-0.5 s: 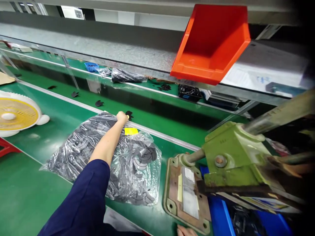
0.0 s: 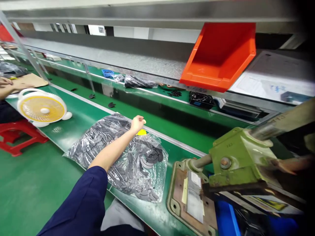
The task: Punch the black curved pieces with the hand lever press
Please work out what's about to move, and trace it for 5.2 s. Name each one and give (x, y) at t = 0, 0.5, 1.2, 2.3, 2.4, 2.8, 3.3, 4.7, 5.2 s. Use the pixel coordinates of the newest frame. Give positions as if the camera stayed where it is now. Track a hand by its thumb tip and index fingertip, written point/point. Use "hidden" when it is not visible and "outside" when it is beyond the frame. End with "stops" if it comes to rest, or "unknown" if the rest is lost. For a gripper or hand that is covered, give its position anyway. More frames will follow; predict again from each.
thin black plastic clip: hidden hidden outside outside outside outside (196, 191) hidden hidden
left hand: (144, 122)/(143, 119) (156, 174)/(156, 168) (191, 220)/(190, 215) outside outside outside (187, 186)/(191, 189) (171, 172)/(177, 172) (163, 154)/(161, 150)

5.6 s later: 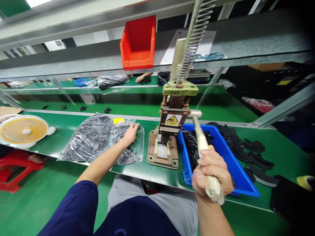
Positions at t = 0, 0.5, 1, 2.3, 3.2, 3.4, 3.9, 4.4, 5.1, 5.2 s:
black curved piece: (136, 126) (139, 138) (144, 137) (156, 143) stops
black curved piece: hidden hidden hidden hidden hidden hidden (127, 147) (135, 138) (140, 139) (141, 137)
left hand: (133, 133)/(139, 125) (135, 139)/(138, 137) (144, 142)/(142, 137) (158, 144)/(154, 142) (157, 143)/(153, 140) (146, 139)/(145, 136) (125, 146)/(128, 147) (134, 138)/(135, 138) (139, 135)/(138, 133) (140, 138)/(138, 133)
right hand: (195, 168)/(201, 173) (194, 168)/(201, 174) (195, 167)/(202, 174) (196, 167)/(203, 175) (194, 167)/(203, 175) (192, 166)/(203, 176) (192, 165)/(205, 179) (192, 165)/(203, 175) stops

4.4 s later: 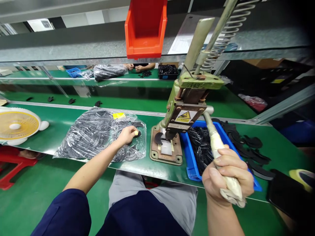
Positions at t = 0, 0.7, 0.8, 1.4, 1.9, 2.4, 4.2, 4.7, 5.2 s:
tape-wrapped press lever: (217, 144) (214, 144) (214, 143) (210, 143) (205, 142) (202, 141) (295, 115) (257, 117) (257, 117)
thin black plastic clip: hidden hidden hidden hidden hidden hidden (166, 141) (165, 144) (166, 150)
black curved piece: (158, 138) (158, 138) (158, 138) (158, 138) hidden hidden (157, 141) (157, 145) (158, 148)
black curved piece: (138, 134) (143, 135) (144, 133) (163, 135) (165, 139) (166, 140) (158, 139) (158, 143) (159, 146)
left hand: (137, 133)/(138, 134) (141, 131)/(140, 129) (142, 134)/(140, 128) (161, 135)/(157, 129) (165, 137)/(160, 133) (165, 137)/(160, 133) (162, 140)/(157, 136) (162, 143)/(158, 138) (163, 146)/(163, 140)
right hand: (207, 164)/(219, 175) (209, 165)/(219, 174) (208, 165)/(219, 174) (209, 164)/(221, 174) (208, 165)/(220, 174) (206, 166)/(220, 174) (240, 136)/(296, 116) unknown

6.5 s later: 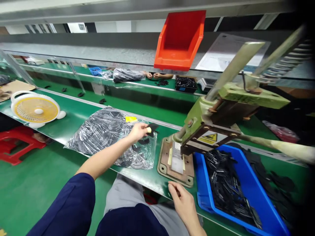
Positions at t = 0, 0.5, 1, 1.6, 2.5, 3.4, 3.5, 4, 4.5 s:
tape-wrapped press lever: (285, 148) (285, 148) (285, 148) (285, 148) (285, 148) (285, 148) (285, 148) (285, 148) outside
thin black plastic clip: (155, 130) hidden hidden (137, 107) stops
black curved piece: (152, 130) hidden hidden (135, 106) stops
black curved piece: (152, 128) hidden hidden (135, 106) stops
thin black plastic clip: hidden hidden hidden hidden (190, 191) (175, 175) (173, 162) (178, 153) (179, 154)

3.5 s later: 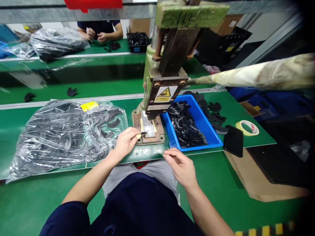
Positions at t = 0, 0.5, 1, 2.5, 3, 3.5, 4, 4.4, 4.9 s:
tape-wrapped press lever: (246, 76) (246, 76) (246, 101) (192, 118) stops
thin black plastic clip: (143, 133) (146, 122) (148, 122) hidden hidden hidden hidden hidden hidden
black curved piece: hidden hidden hidden (131, 122) (140, 122) (140, 124) stops
left hand: (139, 135)/(142, 135) (139, 125)/(145, 124) (140, 126)/(147, 124) (137, 121)/(130, 121) (144, 125)/(140, 123) (142, 126)/(141, 124) (143, 126)/(141, 124) (131, 123)/(130, 123) (139, 122)/(139, 123)
right hand: (165, 156)/(163, 154) (190, 144)/(189, 139) unknown

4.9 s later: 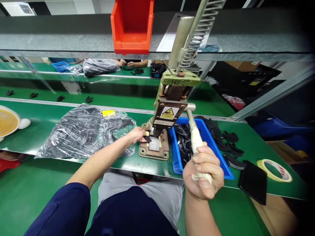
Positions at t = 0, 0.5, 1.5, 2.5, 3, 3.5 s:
black curved piece: hidden hidden hidden (122, 147) (127, 141) hidden

